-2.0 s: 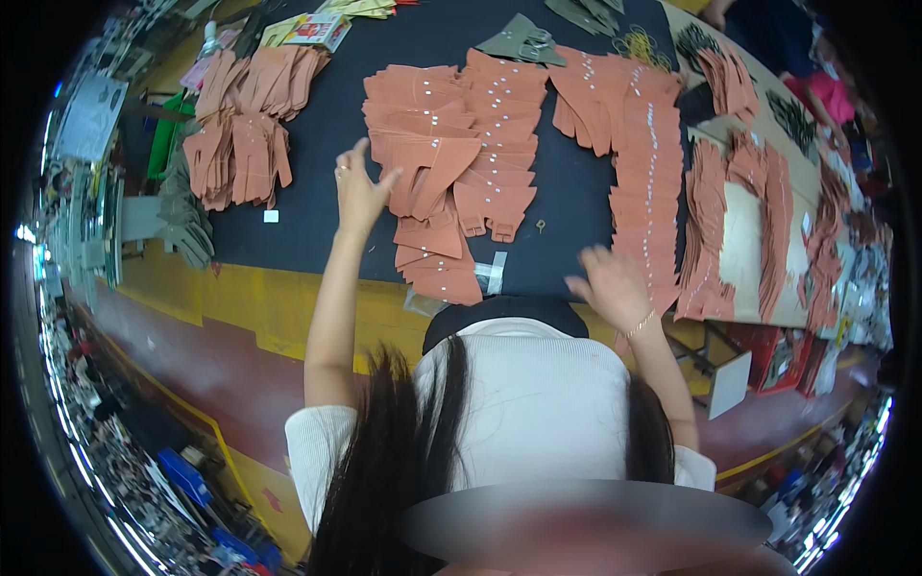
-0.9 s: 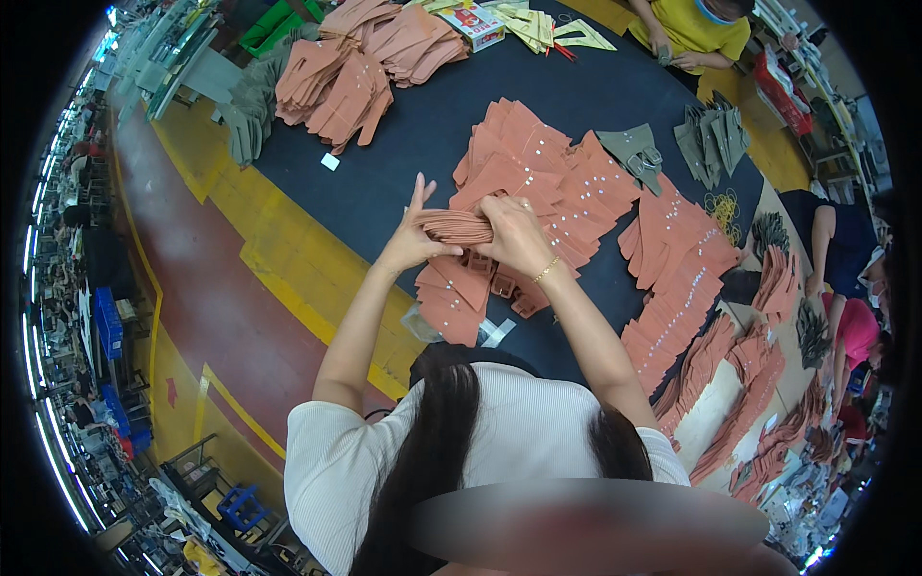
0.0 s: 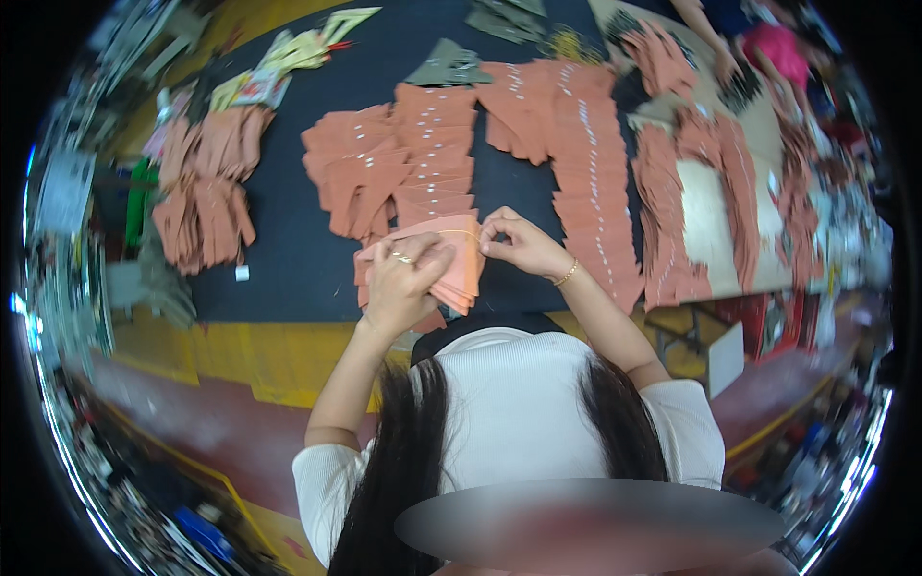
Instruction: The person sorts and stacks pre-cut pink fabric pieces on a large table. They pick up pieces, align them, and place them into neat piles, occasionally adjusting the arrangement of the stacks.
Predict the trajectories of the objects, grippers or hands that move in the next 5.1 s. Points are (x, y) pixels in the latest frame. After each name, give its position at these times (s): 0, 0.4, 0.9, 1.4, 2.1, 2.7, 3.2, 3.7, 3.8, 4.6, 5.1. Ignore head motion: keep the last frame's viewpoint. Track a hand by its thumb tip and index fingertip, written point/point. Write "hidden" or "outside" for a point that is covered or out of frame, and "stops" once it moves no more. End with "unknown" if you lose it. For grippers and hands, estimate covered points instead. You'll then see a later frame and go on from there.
stack of pink fabric pieces: (436, 256) (425, 195) (393, 176) (467, 176) (499, 199) (478, 190) (426, 213) (452, 224) (470, 210) (425, 218) (416, 213)
stack of pink fabric pieces: hidden hidden hidden hidden hidden (523, 243) (609, 283) (620, 250) (607, 241) (596, 245) (592, 246)
yellow rubber band: (464, 233) (507, 231) hidden hidden hidden hidden hidden hidden hidden hidden hidden
left hand: (434, 283)/(449, 252) (403, 225)/(383, 192) (382, 188)/(359, 176) (458, 199)/(444, 174) (425, 179)/(460, 174) (415, 184)/(452, 177) (409, 198)/(413, 197) (419, 226)/(437, 201) (429, 203)/(449, 188) (418, 200)/(397, 185) (410, 229)/(384, 210)
right hand: (482, 246)/(483, 245) (523, 216)/(527, 224) (542, 131)/(539, 134) (544, 149)/(497, 126) (538, 200)/(566, 161) (540, 262)/(555, 229) (623, 286)/(632, 254) (636, 255)/(642, 231) (615, 248)/(620, 227) (605, 246)/(635, 232) (652, 263)/(660, 263)

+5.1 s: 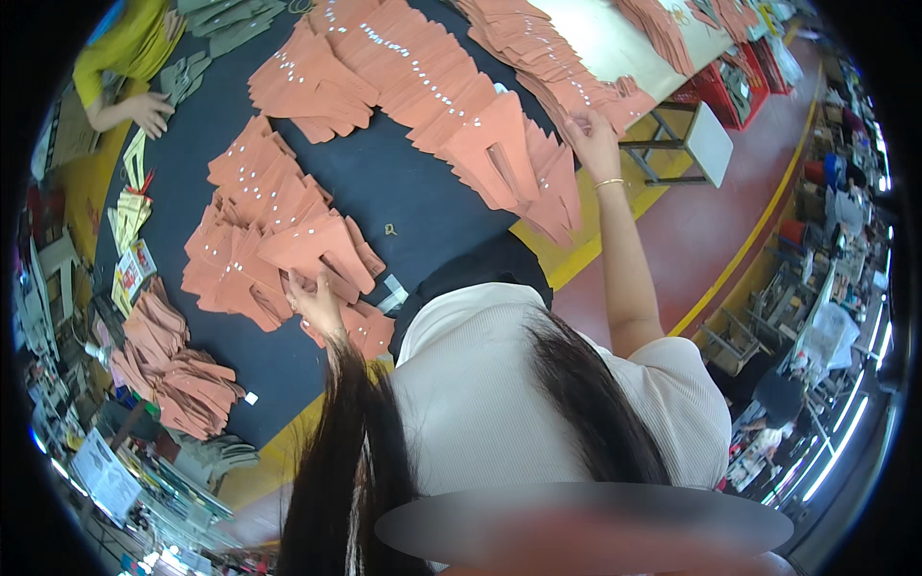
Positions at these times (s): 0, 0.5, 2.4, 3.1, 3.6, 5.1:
pink fabric piece: hidden hidden hidden hidden (468, 141) (392, 184)
left hand: (321, 270)/(292, 271) (316, 274)/(296, 273) (323, 272)/(318, 275) (316, 276)/(316, 279) (317, 269)/(316, 271) (315, 265)/(320, 259)
right hand: (566, 121)/(575, 113) (505, 146)/(525, 123) (438, 201)/(443, 187) (511, 143)/(532, 119) (478, 166)/(478, 156) (354, 237)/(356, 220)

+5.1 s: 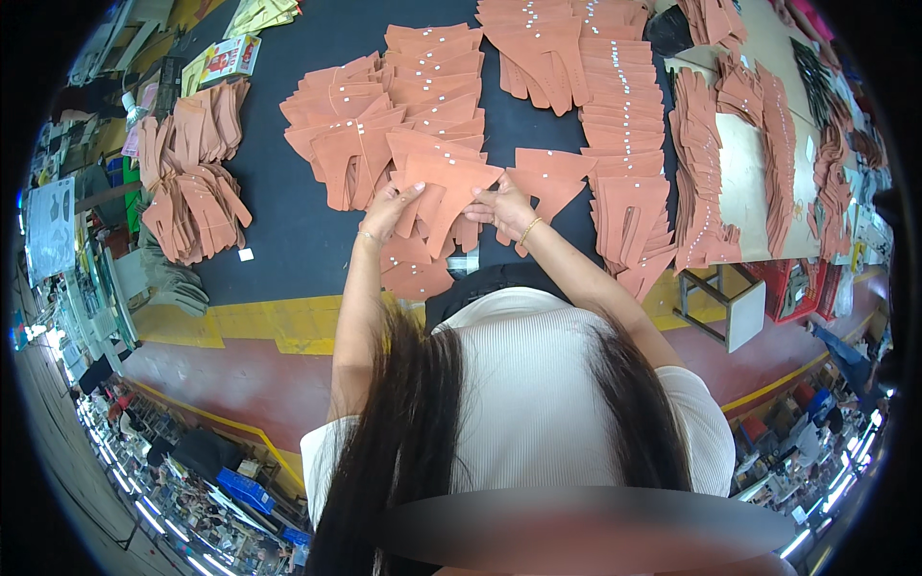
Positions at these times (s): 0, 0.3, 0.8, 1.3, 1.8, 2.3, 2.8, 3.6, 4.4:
pink fabric piece: (449, 181) (451, 183) (443, 193) (542, 150) (553, 76) (549, 67) (544, 59) stops
pink fabric piece: hidden hidden hidden hidden hidden hidden hidden (628, 199) (566, 245)
pink fabric piece: hidden hidden hidden (424, 207) (426, 203) (432, 204) (440, 199) (445, 194) (443, 210)
left hand: (420, 184)/(424, 181) (422, 185)/(426, 180) (404, 188)/(414, 185) (375, 195)/(399, 196) (375, 187)/(407, 195) (382, 182)/(417, 186) (409, 190)/(410, 187) (416, 189)/(411, 187) (418, 199)/(406, 193)
right hand: (473, 187)/(480, 175) (479, 187)/(495, 169) (470, 178)/(470, 172) (554, 113)/(555, 108) (557, 44)/(556, 42) (559, 38)/(562, 16) (652, 179)/(654, 167) (651, 198)/(650, 185) (586, 234)/(583, 227)

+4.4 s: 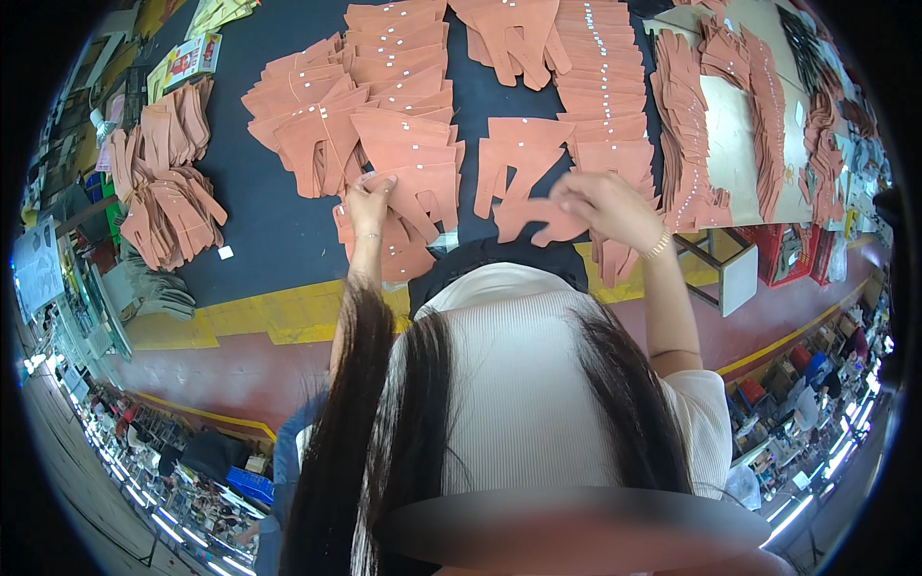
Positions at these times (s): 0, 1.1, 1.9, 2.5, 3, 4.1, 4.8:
pink fabric piece: (545, 216) (507, 171) (514, 173) hidden hidden hidden hidden
pink fabric piece: hidden hidden (610, 171) (504, 191) (506, 189) hidden hidden
right hand: (567, 203)/(563, 195) (522, 160)/(520, 150) (628, 170)/(624, 160) (505, 177)/(501, 168) (610, 154)/(604, 135) (504, 193)/(500, 189) (554, 159)/(553, 149)

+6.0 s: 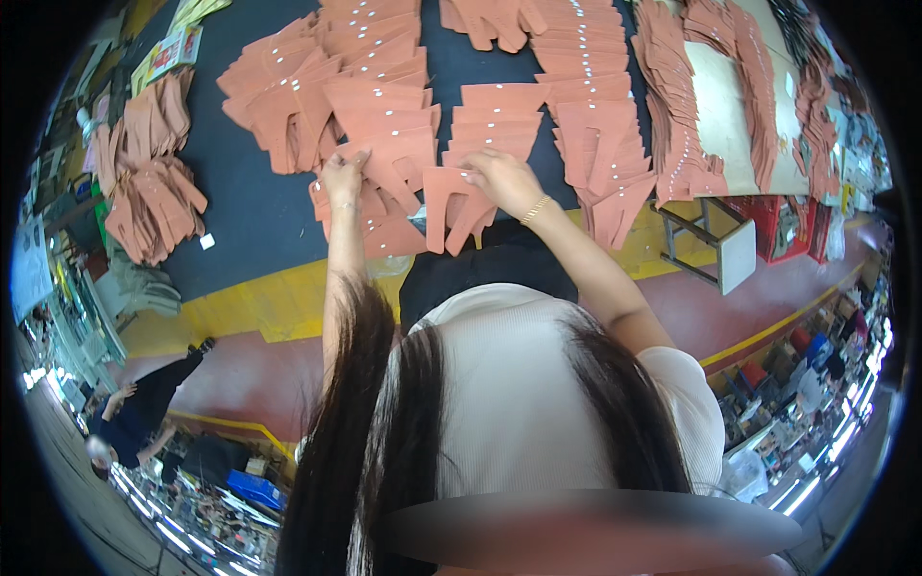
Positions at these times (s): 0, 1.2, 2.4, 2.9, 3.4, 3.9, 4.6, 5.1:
stack of pink fabric pieces: (386, 122) (391, 124) (389, 122) (391, 121) (371, 110) stops
pink fabric piece: hidden (589, 124) (471, 179) (462, 169) (398, 165) (385, 129) (446, 48) (498, 4)
pink fabric piece: (396, 151) (398, 153) (400, 152) (400, 153) (303, 198) (276, 228) (285, 196) (295, 197)
left hand: (367, 149)/(360, 147) (369, 146)/(359, 152) (369, 145)/(361, 144) (369, 150)/(361, 151) (271, 205)/(265, 201) (255, 242)/(249, 239) (264, 209)/(259, 206) (276, 205)/(271, 204)
right hand: (472, 174)/(469, 165) (594, 115)/(593, 97) (498, 148)/(501, 141) (513, 144)/(509, 142) (438, 139)/(429, 128) (395, 117)/(406, 103) (466, 23)/(474, 13) outside

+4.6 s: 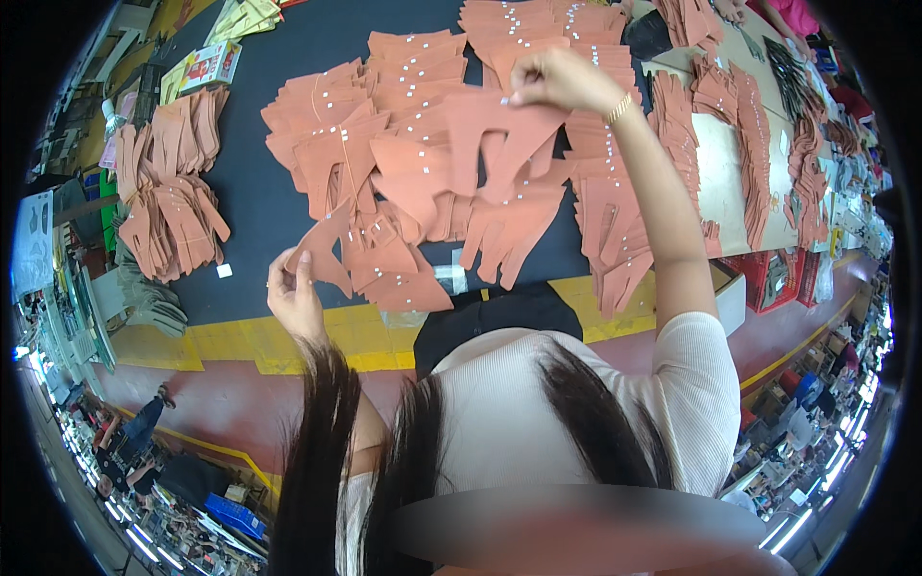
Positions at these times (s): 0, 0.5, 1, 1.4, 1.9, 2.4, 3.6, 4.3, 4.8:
pink fabric piece: (498, 127) (533, 76) (531, 72) (531, 72) (531, 72) (531, 72) hidden hidden hidden
pink fabric piece: (326, 245) (335, 247) (424, 262) (444, 264) (436, 257) (424, 265) (429, 252) stops
pink fabric piece: hidden (464, 189) (464, 189) (464, 189) (464, 189) (433, 203) (500, 141) (535, 83) (540, 84)
left hand: (304, 255)/(298, 250) (317, 253)/(310, 251) (388, 232)/(390, 226) (428, 224)/(423, 216) (431, 214)/(418, 233) (416, 220)/(418, 219) (423, 217)/(420, 224) (423, 219)/(419, 225) (424, 231)/(420, 225)
right hand: (515, 102)/(523, 92) (531, 54)/(535, 48) (556, 68)/(561, 61) (612, 198)/(612, 177) (624, 216)/(619, 210) (434, 185)/(437, 173) (503, 126)/(512, 116) (528, 61)/(533, 51) (541, 171)/(541, 168)

